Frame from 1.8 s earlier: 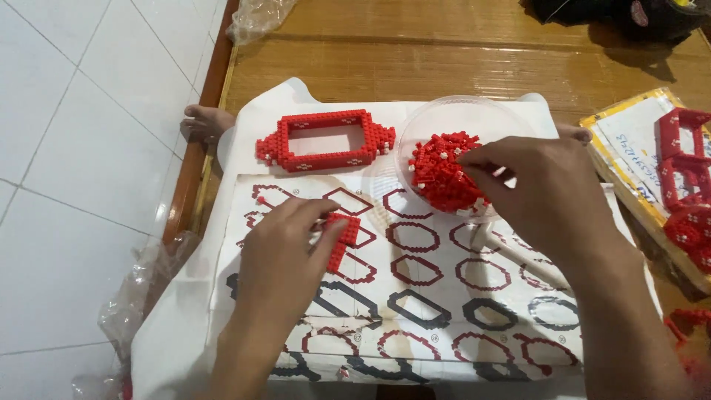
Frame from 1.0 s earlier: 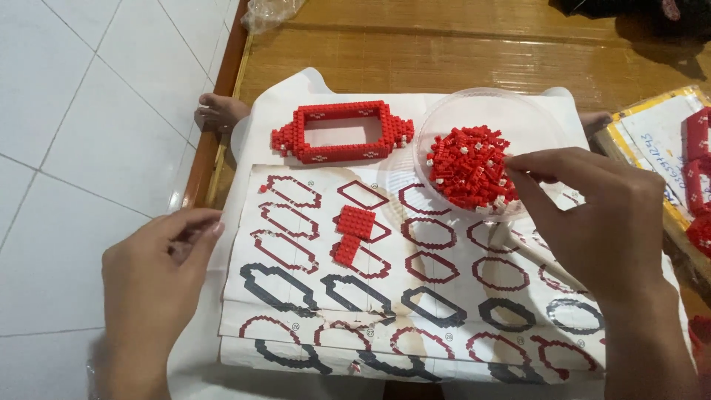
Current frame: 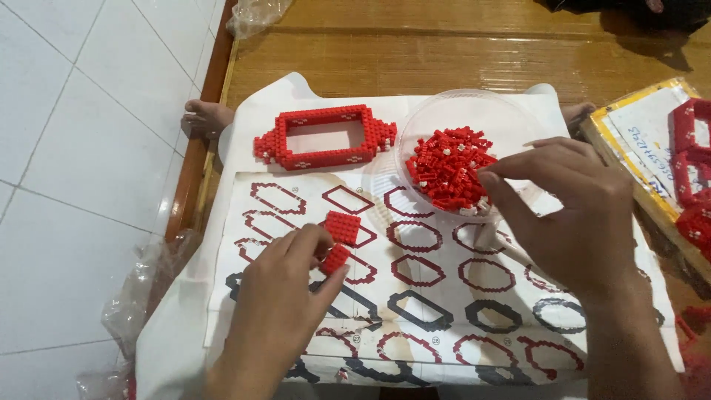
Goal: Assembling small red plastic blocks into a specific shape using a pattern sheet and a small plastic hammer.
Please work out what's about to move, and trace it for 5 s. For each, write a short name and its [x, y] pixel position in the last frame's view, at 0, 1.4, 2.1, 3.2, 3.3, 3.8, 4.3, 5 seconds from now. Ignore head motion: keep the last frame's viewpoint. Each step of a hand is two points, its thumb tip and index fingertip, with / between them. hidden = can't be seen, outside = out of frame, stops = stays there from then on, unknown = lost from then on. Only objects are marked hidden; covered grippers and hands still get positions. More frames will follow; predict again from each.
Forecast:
small red block plate: [334, 259] [452, 138] [462, 128] [461, 133] [459, 137] [463, 124] [463, 134] [427, 115]
left hand: [338, 273]/[325, 252] [451, 154]/[450, 142] [451, 140]/[452, 137] [442, 139]/[446, 130] [447, 145]/[445, 143] [443, 130]/[443, 130] [451, 138]/[451, 135] [417, 113]/[418, 112]
right hand: [492, 178]/[496, 171] [452, 160]/[457, 135] [464, 138]/[464, 122] [451, 148]/[458, 127] [450, 151]/[465, 133] [458, 141]/[470, 125] [451, 148]/[456, 123] [455, 149]/[457, 128]

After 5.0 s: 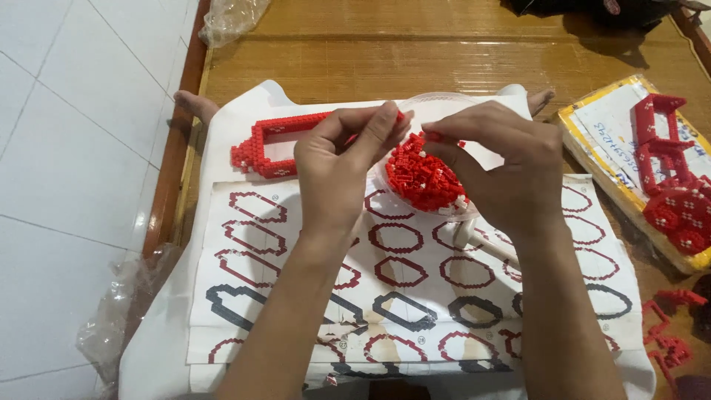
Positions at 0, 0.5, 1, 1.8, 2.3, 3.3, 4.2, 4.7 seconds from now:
small red block plate: [399, 118] [422, 137] [425, 135] [431, 138] [434, 140] [442, 129] hidden hidden
larger square red block plate: [312, 229] [312, 229] [312, 229] [312, 229] [312, 229] [312, 229] [324, 229] [404, 163]
left hand: [390, 116]/[391, 116] [423, 148]/[418, 144] [423, 158]/[416, 155] [426, 151]/[421, 144] [419, 137]/[426, 141] [425, 131]/[426, 144] [330, 252]/[320, 212] [389, 173]/[407, 152]
right hand: [430, 151]/[430, 131] [424, 154]/[425, 137] [426, 156]/[430, 142] [429, 155]/[440, 139] [431, 151]/[445, 137] [442, 134]/[442, 126] [449, 131]/[439, 115] [429, 170]/[418, 141]

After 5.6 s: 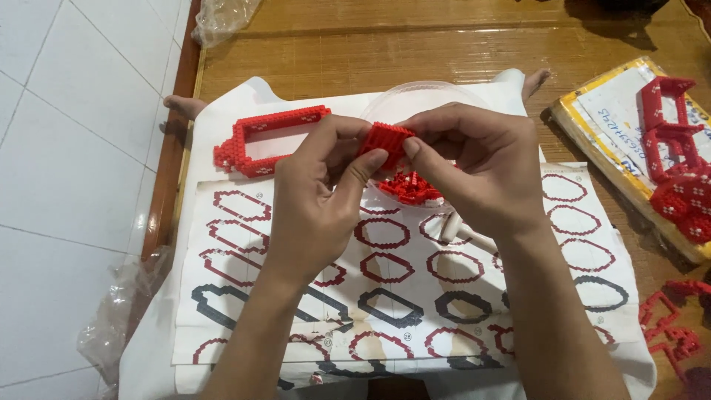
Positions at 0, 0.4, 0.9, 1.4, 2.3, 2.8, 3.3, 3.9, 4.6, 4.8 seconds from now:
larger square red block plate: [386, 144] [390, 143] [383, 142] [386, 145] [369, 323] [393, 307] [410, 282] [470, 206] [404, 127] [401, 111]
left hand: [385, 161]/[385, 141] [389, 150]/[392, 134] [379, 149]/[385, 136] [366, 141]/[373, 130] [358, 296]/[373, 307] [395, 277]/[404, 312] [410, 239]/[438, 253] [328, 211]/[325, 254] [406, 149]/[411, 101] [400, 116]/[406, 109]
right hand: [407, 157]/[404, 131] [407, 156]/[398, 130] [399, 154]/[396, 126] [399, 175]/[402, 114] [387, 287]/[391, 326] [423, 271]/[406, 327] [441, 238]/[406, 285] [505, 171]/[475, 231] [427, 117]/[414, 139] [450, 99]/[424, 130]

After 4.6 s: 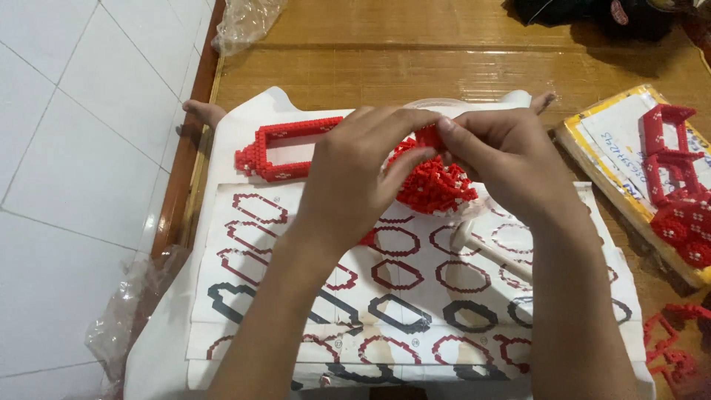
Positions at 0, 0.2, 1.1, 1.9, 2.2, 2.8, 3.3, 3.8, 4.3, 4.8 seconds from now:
larger square red block plate: [430, 136] [432, 123] [436, 131] [434, 142] [438, 136] [440, 137] [442, 139] [445, 142] [448, 145] [439, 139]
left hand: [425, 157]/[434, 112] [423, 125]/[428, 119] [428, 132]/[431, 124] [424, 150]/[421, 144] [423, 141]/[422, 142] [425, 140]/[426, 141] [428, 142]/[427, 141] [424, 136]/[423, 137] [432, 142]/[425, 156] [423, 135]/[419, 154]
right hand: [446, 127]/[431, 148] [468, 111]/[441, 140] [442, 120]/[441, 116] [429, 153]/[440, 138] [432, 147]/[440, 134] [427, 151]/[435, 126] [430, 148]/[442, 135] [425, 162]/[435, 120] [428, 153]/[443, 146] [433, 151]/[436, 136]

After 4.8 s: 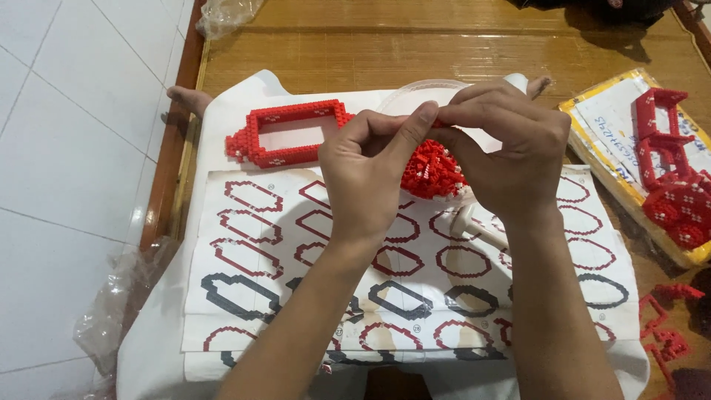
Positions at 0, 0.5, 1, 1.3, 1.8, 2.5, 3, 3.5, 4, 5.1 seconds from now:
red block plate fragment: [369, 224] [369, 224] [369, 224] [369, 224] [369, 224] [365, 184] [438, 120] [445, 124] [436, 115] [439, 120]
left hand: [424, 117]/[419, 137] [420, 116]/[414, 127] [432, 129]/[434, 130] [431, 122]/[425, 142] [421, 110]/[412, 122] [351, 191]/[368, 175] [414, 105]/[426, 123] [425, 132]/[414, 140] [411, 113]/[409, 134] [417, 118]/[413, 132]
right hand: [432, 135]/[436, 119] [425, 142]/[435, 102] [433, 140]/[447, 124] [437, 133]/[445, 117] [449, 121]/[448, 92] [435, 140]/[439, 104] [435, 137]/[432, 118] [426, 138]/[440, 125] [431, 124]/[434, 111] [430, 124]/[432, 116]

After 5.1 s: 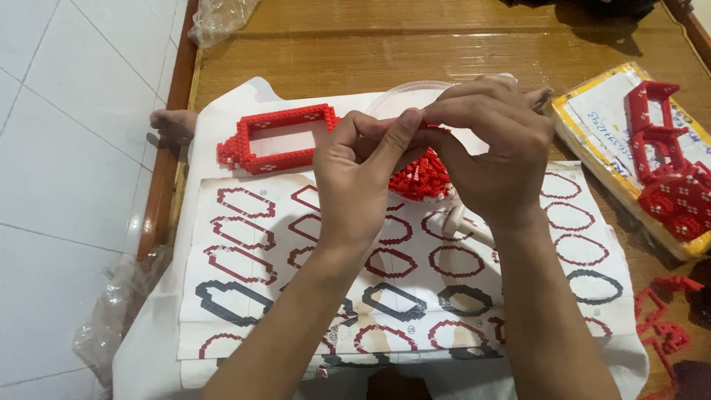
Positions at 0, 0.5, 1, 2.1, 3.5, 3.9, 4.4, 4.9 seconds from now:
red block plate fragment: [424, 124] [426, 124] [428, 124] [396, 106] hidden [425, 123] [424, 119] hidden
left hand: [406, 122]/[403, 135] [403, 107]/[397, 116] [419, 129]/[419, 123] [384, 100]/[383, 111] [408, 113]/[407, 109] [413, 130]/[411, 135] [407, 119]/[407, 134] [408, 121]/[401, 119]
right hand: [421, 126]/[422, 119] [430, 124]/[429, 94] [419, 139]/[424, 124] [422, 119]/[422, 102] [421, 118]/[424, 108] [413, 134]/[427, 122] [418, 123]/[421, 111] [432, 119]/[429, 88]

